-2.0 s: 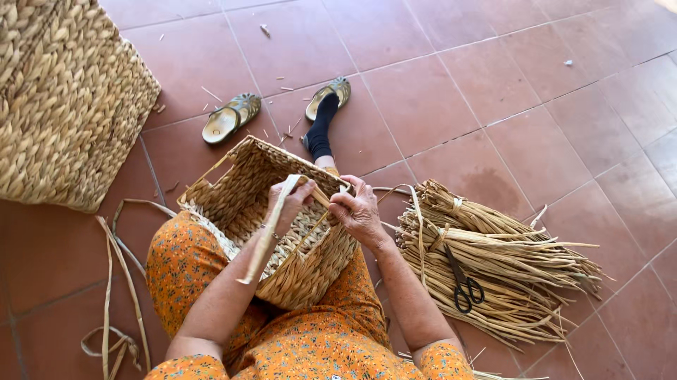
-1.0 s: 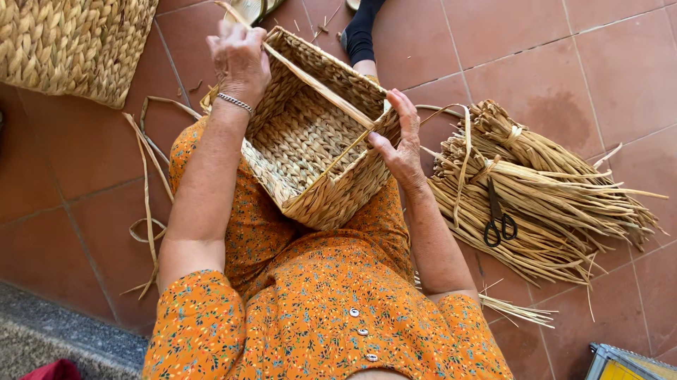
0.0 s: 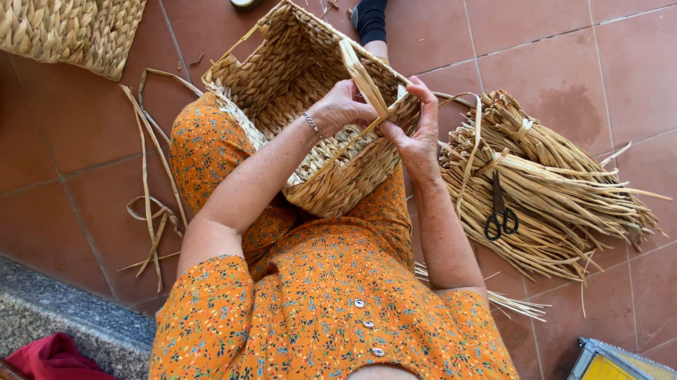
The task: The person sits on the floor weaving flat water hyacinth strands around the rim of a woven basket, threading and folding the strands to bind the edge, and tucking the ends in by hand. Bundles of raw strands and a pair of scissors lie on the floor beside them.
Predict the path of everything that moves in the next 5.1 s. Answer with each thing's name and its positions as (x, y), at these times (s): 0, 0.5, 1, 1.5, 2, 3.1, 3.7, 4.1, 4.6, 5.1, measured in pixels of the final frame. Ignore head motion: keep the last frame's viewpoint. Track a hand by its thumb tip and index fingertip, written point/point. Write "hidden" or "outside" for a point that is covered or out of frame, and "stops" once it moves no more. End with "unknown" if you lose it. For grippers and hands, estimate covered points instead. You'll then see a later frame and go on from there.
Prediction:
small rectangular woven basket: (311, 109) (311, 109) (313, 109) (318, 107) (343, 87) (322, 105) (313, 107) stops
flat water hyacinth strand: (363, 79) (356, 87) (405, 151) (401, 168) (424, 179) (373, 186) (309, 101) (368, 142) (373, 158) (380, 161)
left hand: (381, 115)/(383, 100) (378, 112)/(381, 105) (376, 107)/(381, 104) (400, 118)/(388, 112) (422, 90)/(418, 79) (395, 122)/(395, 117) (350, 141)/(329, 143) (364, 121)/(343, 115) (385, 118)/(373, 119) (360, 132)/(365, 109)
right hand: (379, 125)/(408, 88) (383, 124)/(394, 122) (446, 204)/(447, 205) (410, 198)/(411, 175) (417, 128)/(415, 144) (373, 173)/(382, 187) (361, 144)/(355, 135) (366, 157)/(368, 164) (367, 165)/(375, 178) (386, 188)/(389, 193)

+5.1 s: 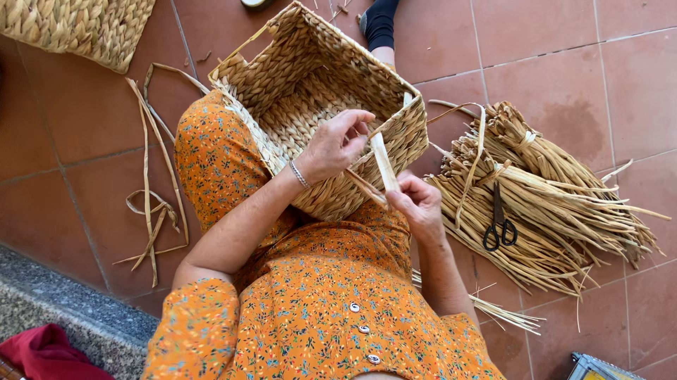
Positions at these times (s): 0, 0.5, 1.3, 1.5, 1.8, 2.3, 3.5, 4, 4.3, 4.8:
small rectangular woven basket: (318, 110) (317, 112) (320, 110) (319, 110) (318, 110) (321, 113) (335, 96) (340, 93) (345, 93) (346, 90)
flat water hyacinth strand: (383, 167) (317, 169) (371, 162) (368, 168) (364, 162) (367, 165) (400, 170) (359, 92) (361, 71) (411, 118)
left hand: (365, 136)/(371, 115) (350, 132)/(349, 138) (410, 121)/(395, 112) (413, 123)/(411, 109) (410, 123)/(417, 108) (355, 165)/(367, 131) (389, 123)/(390, 110) (376, 111)/(374, 105) (391, 117)/(369, 93) (408, 108)/(401, 106)
right hand: (387, 194)/(391, 199) (368, 192)/(358, 197) (370, 168)/(369, 179) (367, 174)/(367, 182) (363, 174)/(363, 185) (368, 177)/(372, 184) (397, 191)/(402, 209) (404, 136)/(401, 134) (399, 122)/(395, 109) (409, 127)/(413, 133)

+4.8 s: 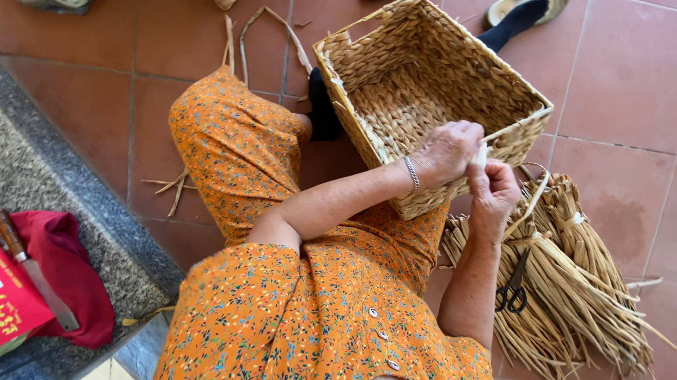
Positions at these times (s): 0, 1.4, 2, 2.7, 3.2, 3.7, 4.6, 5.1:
flat water hyacinth strand: (480, 156) (429, 186) (409, 95) (446, 149) (448, 171) (445, 187) (393, 155) (433, 152)
left hand: (481, 146)/(474, 141) (451, 174)/(458, 145) (432, 147)/(421, 152) (459, 145)/(445, 142) (462, 140)/(445, 148) (477, 144)/(458, 143) (424, 140)/(425, 140) (433, 148)/(432, 100)
right hand: (475, 163)/(476, 170) (402, 204)/(411, 219) (440, 162)/(447, 142) (434, 169)/(443, 164) (437, 182)/(447, 189) (433, 196)/(446, 218) (418, 185)/(409, 198) (436, 160)/(435, 146)

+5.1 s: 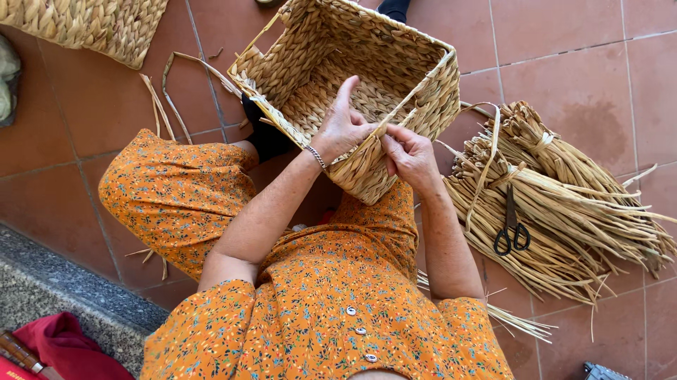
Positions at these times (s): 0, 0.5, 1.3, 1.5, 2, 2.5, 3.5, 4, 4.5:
flat water hyacinth strand: (379, 130) (393, 135) (391, 176) (378, 183) (345, 82) (383, 132) (382, 185) (390, 179) (339, 130)
left hand: (376, 126)/(359, 81) (399, 122)/(383, 119) (373, 123)/(379, 107) (372, 157)/(378, 127) (377, 126)/(368, 123) (376, 128)/(382, 129) (394, 129)/(380, 132) (374, 137)/(376, 116) (342, 123)/(339, 109)
right hand: (383, 136)/(378, 123) (393, 142)/(395, 143) (383, 185)/(400, 198) (368, 186)/(380, 197) (394, 144)/(391, 154) (386, 143)/(386, 125) (376, 177)/(390, 191) (387, 175)/(394, 194) (385, 145)/(397, 136)

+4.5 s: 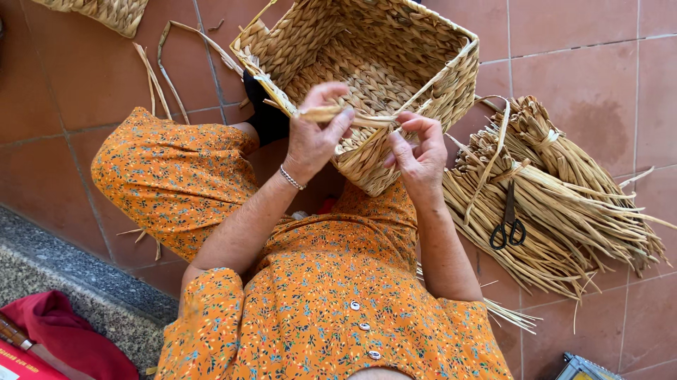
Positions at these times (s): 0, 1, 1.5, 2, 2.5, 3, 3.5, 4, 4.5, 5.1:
flat water hyacinth strand: (347, 117) (370, 110) (369, 118) (374, 116) (372, 117) (399, 164) (386, 165) (385, 171) (347, 120) (365, 123)
left hand: (351, 110)/(349, 96) (361, 108)/(363, 106) (365, 130)/(369, 116) (376, 136)/(377, 119) (372, 130)/(375, 108) (376, 155)/(380, 128) (374, 141)/(373, 123) (377, 145)/(377, 125) (354, 118)/(348, 97) (340, 114)/(345, 105)
right hand: (393, 135)/(406, 126) (381, 137)/(400, 135) (381, 141)/(398, 138) (381, 141)/(391, 136) (382, 143)/(390, 142) (417, 194)/(417, 191) (385, 163)/(389, 178) (383, 177)/(384, 189) (393, 143)/(401, 138) (385, 158)/(377, 141)

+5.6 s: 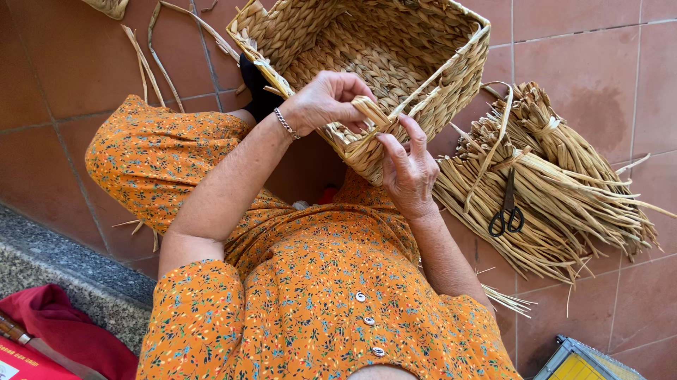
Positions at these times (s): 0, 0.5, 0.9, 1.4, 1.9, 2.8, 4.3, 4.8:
flat water hyacinth strand: (370, 111) (374, 113) (371, 115) (380, 139) (390, 157) (377, 154) (369, 124) (368, 130)
left hand: (367, 110)/(370, 102) (377, 129)/(375, 119) (370, 126)/(374, 115) (364, 134)/(380, 113) (369, 138)/(368, 131) (368, 151)/(377, 128) (364, 127)/(366, 118) (362, 139)/(362, 130)
right hand: (389, 149)/(382, 132) (388, 147)/(384, 135) (375, 140)/(388, 131) (394, 149)/(398, 152) (418, 176)/(406, 184) (375, 171)/(381, 178) (371, 154)/(371, 141) (370, 156)/(371, 145)

